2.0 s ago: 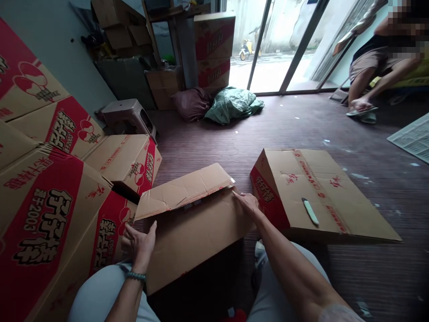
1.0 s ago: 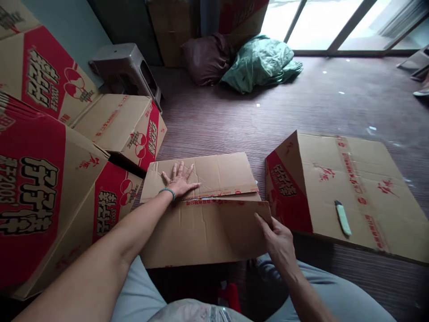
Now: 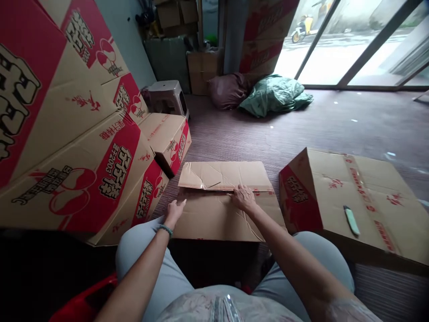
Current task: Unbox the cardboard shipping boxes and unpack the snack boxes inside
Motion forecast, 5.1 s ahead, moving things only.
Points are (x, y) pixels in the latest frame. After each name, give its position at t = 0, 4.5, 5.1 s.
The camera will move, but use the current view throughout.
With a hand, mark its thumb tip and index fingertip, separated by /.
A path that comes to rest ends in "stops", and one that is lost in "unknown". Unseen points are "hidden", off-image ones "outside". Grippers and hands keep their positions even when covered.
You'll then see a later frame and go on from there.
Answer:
cardboard shipping box with torn flaps: (225, 202) (218, 211) (225, 201)
left hand: (184, 201)/(178, 201) (171, 206)/(162, 203) (181, 184)/(176, 190)
right hand: (230, 195)/(235, 194) (220, 274)/(215, 242) (232, 231)/(227, 217)

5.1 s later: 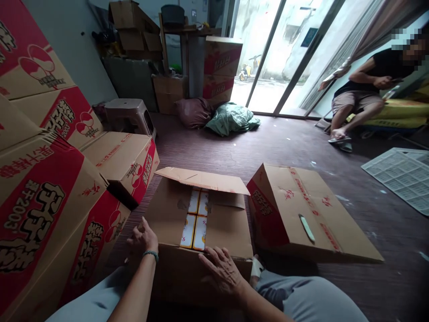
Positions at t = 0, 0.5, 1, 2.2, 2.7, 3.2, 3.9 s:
cardboard shipping box with torn flaps: (198, 231) (201, 209) (199, 212) (213, 215) (192, 211) (188, 221) (191, 255)
left hand: (143, 219)/(137, 227) (150, 218)/(139, 222) (149, 218)/(137, 224) (150, 215)/(141, 220) (139, 199)/(132, 201) (142, 200)/(132, 205) (136, 268)/(114, 283)
right hand: (208, 269)/(201, 252) (215, 150)/(220, 143) (211, 165)/(215, 171) (272, 197)/(284, 194) (247, 205)/(253, 209) unknown

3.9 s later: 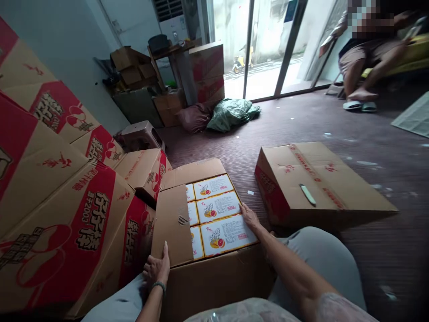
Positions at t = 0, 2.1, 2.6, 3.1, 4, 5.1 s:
cardboard shipping box with torn flaps: (204, 233) (256, 169) (256, 169) (256, 169) (196, 248) (203, 234)
taped cardboard shipping box: (312, 183) (289, 179) (277, 176) (287, 175) (281, 176) (281, 176)
left hand: (165, 245)/(153, 259) (286, 193)/(275, 180) (287, 191)/(273, 181) (249, 195)/(240, 185) (153, 230)/(147, 213) unknown

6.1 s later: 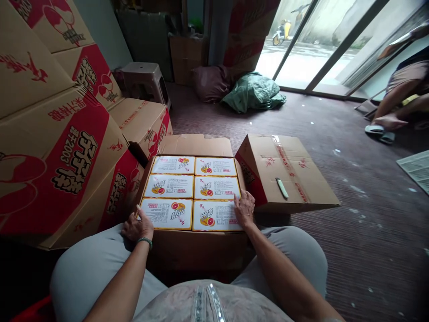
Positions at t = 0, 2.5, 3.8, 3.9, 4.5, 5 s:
pale green utility knife: (282, 188) (282, 188) (282, 188) (282, 188) (265, 173) (213, 201)
pink and white grapefruit snack box: (217, 187) (216, 187) (254, 180) (254, 180) (220, 201) (199, 215)
left hand: (138, 207)/(135, 212) (140, 209)/(133, 212) (197, 164)/(182, 157) (232, 161)/(213, 146) (195, 193)/(185, 174) (195, 227)/(179, 198)
right hand: (237, 195)/(241, 191) (235, 172)/(240, 180) (261, 170)/(256, 170) (283, 173)/(279, 172) (270, 178)/(267, 176) (211, 213)/(209, 212)

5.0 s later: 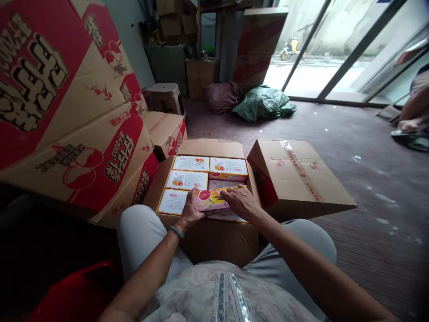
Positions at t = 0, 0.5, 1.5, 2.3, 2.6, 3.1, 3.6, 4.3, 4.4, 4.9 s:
pale green utility knife: (227, 191) (206, 191) (238, 189) (338, 231) (385, 251) (318, 202) (221, 212) (266, 198) (271, 200) (242, 194)
pink and white grapefruit snack box: (216, 197) (221, 200) (220, 199) (289, 242) (314, 258) stops
pink and white grapefruit snack box: (225, 216) (225, 216) (225, 216) (228, 209) (227, 205) (238, 197) (232, 211) (231, 213) (230, 213) (225, 199)
left hand: (211, 211)/(198, 186) (208, 207)/(200, 190) (212, 209)/(203, 186) (219, 214)/(217, 197) (221, 216)/(220, 205) (224, 207)/(224, 188) (220, 230)/(209, 204) (216, 231)/(208, 207) (216, 231)/(208, 207) (200, 208)/(193, 192)
right hand: (225, 197)/(223, 198) (205, 195)/(205, 197) (237, 208)/(234, 188) unknown

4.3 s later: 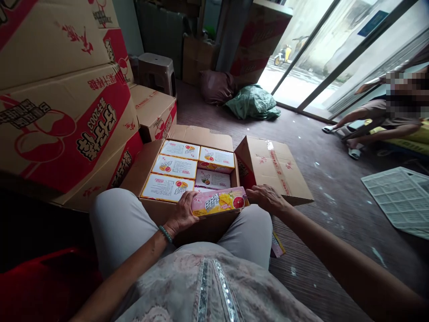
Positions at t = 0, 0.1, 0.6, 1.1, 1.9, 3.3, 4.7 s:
pale green utility knife: (251, 190) (255, 191) (231, 184) (236, 199) hidden (225, 195) (242, 186)
pink and white grapefruit snack box: (219, 201) (219, 201) (215, 188) (215, 185) hidden (307, 214) (307, 214)
pink and white grapefruit snack box: (167, 188) (167, 188) (167, 188) (167, 188) (167, 188) hidden (214, 201)
left hand: (204, 217)/(198, 194) (204, 217)/(198, 194) (190, 194)/(182, 178) (207, 179)/(195, 177) (225, 184)/(221, 160) unknown
right hand: (254, 194)/(250, 195) (259, 192)/(257, 194) (229, 201)/(228, 186) (235, 199)/(234, 204) unknown

